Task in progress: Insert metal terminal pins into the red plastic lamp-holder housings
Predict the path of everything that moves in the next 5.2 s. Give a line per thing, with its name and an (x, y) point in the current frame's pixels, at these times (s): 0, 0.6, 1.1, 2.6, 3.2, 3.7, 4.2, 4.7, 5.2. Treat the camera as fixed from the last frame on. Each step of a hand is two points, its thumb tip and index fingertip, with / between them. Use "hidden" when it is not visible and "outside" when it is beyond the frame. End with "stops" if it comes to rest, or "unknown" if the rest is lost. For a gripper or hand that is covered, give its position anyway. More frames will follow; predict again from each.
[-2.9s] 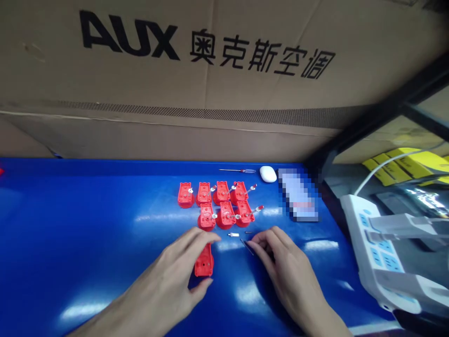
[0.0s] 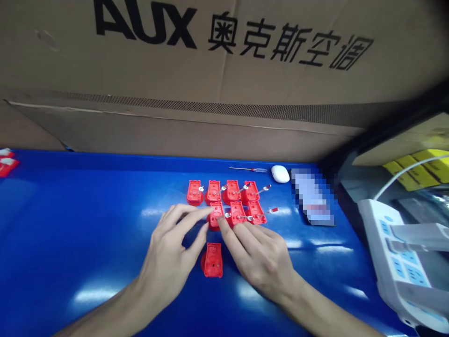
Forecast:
right hand: (233, 235)/(221, 221) (230, 228)/(220, 218) (229, 247)/(218, 226) (262, 242)/(258, 239) (262, 240)/(260, 238) (262, 240)/(261, 237) (262, 239)/(262, 241) stops

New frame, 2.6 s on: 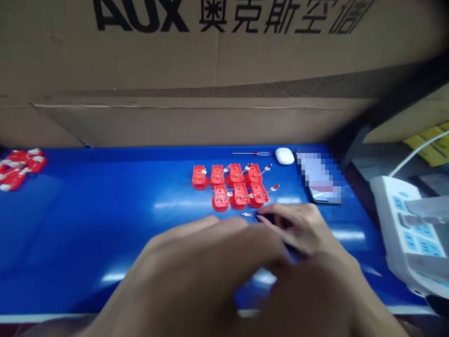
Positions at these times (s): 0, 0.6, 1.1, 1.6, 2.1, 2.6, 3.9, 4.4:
red plastic lamp-holder housing: (217, 236) (217, 236) (217, 236) (217, 236) (217, 236) (217, 236) (220, 235) (227, 234)
right hand: (264, 221)/(260, 219) (263, 219)/(262, 218) (263, 220)/(263, 217) (263, 218)/(264, 221) (263, 218)/(264, 220) (263, 218)/(265, 222) (265, 231)/(257, 227) (255, 230)/(247, 226)

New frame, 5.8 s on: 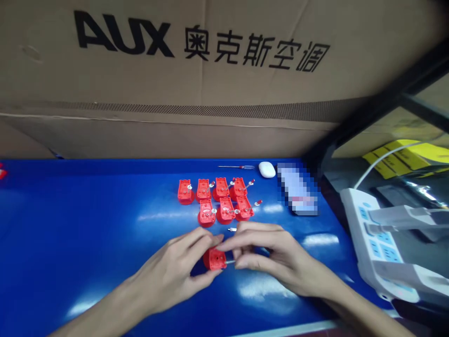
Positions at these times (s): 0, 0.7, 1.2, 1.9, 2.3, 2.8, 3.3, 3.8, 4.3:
thin metal terminal pin: (230, 262) (224, 250) (223, 253) (225, 254) (224, 257) (224, 256) (224, 259) stops
right hand: (236, 268)/(226, 263) (223, 254)/(220, 251) (225, 260)/(223, 258) (225, 269)/(219, 256) (227, 265)/(226, 263) (225, 269)/(219, 261) (225, 266)/(226, 264) (226, 269)/(223, 265) (241, 248)/(231, 243)

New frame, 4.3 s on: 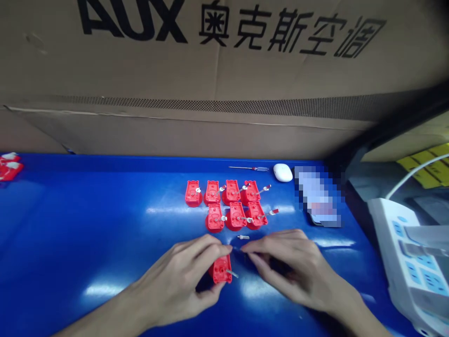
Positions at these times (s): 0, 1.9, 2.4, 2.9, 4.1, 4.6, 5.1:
red plastic lamp-holder housing: (221, 269) (230, 263) (225, 258) (227, 256) (225, 256) (224, 256) (224, 265)
small white piece with metal leads: (244, 237) (260, 258) (240, 270) (241, 272) hidden (240, 276) (238, 271)
right hand: (252, 259)/(241, 253) (258, 277)/(252, 268) (248, 277)/(239, 273) (247, 275)/(234, 272) (243, 290)/(237, 278) (237, 293)/(237, 273) (239, 286)/(239, 275)

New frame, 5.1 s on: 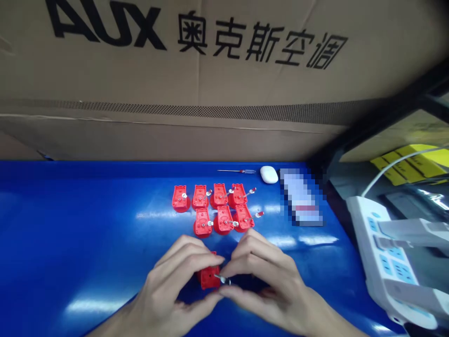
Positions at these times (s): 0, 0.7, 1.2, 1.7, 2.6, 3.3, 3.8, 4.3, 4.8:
small white piece with metal leads: (223, 279) (222, 281) (221, 286) (221, 285) (224, 284) (224, 272) (217, 262) (218, 259) (218, 259)
left hand: (217, 285)/(222, 267) (215, 284)/(222, 278) (212, 278)/(224, 283) (210, 277)/(223, 283) (199, 294)/(231, 274) (211, 282)/(222, 263) (207, 273)/(220, 256) stops
right hand: (226, 294)/(224, 282) (227, 296)/(222, 283) (226, 304)/(217, 281) (226, 294)/(219, 285) (234, 266)/(233, 266) (237, 263)/(233, 263) (232, 277)/(226, 271) (228, 270)/(221, 269) (230, 270)/(218, 271)

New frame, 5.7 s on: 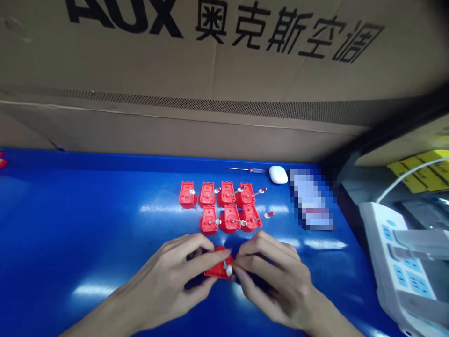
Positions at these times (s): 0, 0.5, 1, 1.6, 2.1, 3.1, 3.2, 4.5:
red plastic lamp-holder housing: (219, 265) (214, 266) (208, 266) (183, 230) (185, 221) stops
small white piece with metal leads: (229, 270) (225, 267) (218, 276) (185, 227) (187, 214) stops
left hand: (210, 270)/(231, 256) (198, 259)/(221, 255) (205, 277)/(224, 270) (184, 238)/(188, 220) (187, 233)/(185, 209) (171, 229)/(160, 216) (170, 229)/(160, 216) (174, 231)/(168, 223)
right hand: (241, 271)/(234, 272) (229, 282)/(228, 271) (228, 282)/(222, 264) (228, 282)/(215, 259) (228, 283)/(213, 260) (223, 285)/(204, 261) (223, 285)/(204, 260) (231, 262)/(216, 257)

